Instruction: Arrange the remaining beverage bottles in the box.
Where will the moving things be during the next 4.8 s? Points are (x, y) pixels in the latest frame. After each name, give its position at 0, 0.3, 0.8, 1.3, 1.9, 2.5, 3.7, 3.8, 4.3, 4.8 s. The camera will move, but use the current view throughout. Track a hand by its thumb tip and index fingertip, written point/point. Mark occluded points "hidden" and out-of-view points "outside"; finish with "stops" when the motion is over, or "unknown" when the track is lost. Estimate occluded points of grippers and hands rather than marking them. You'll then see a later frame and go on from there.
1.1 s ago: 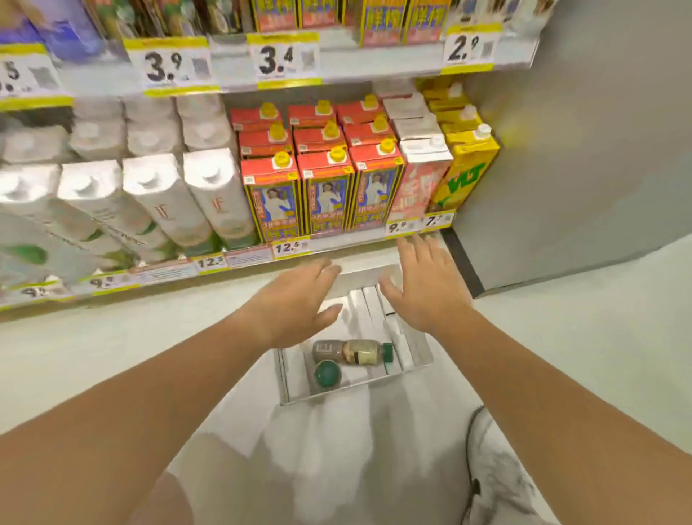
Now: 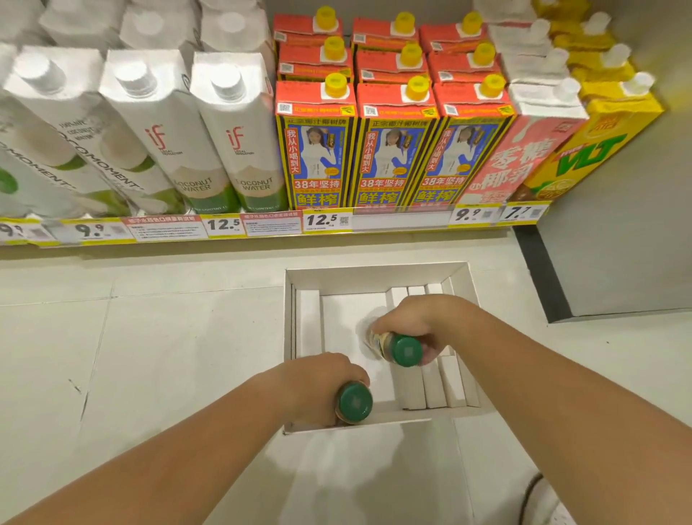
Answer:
Starbucks coffee bottle with green cap: (348, 401) (350, 400) (350, 400) (368, 331) hidden hidden hidden hidden hidden hidden
Starbucks coffee bottle with green cap: (389, 344) (381, 320) (385, 319) (424, 284) hidden hidden hidden hidden hidden hidden
left hand: (353, 422)/(364, 395) (355, 418)/(360, 393) (356, 421)/(365, 389) (370, 364)/(380, 320) unknown
right hand: (372, 329)/(392, 340) (376, 307)/(387, 323) (395, 357)/(378, 310) (414, 318)/(409, 290) unknown

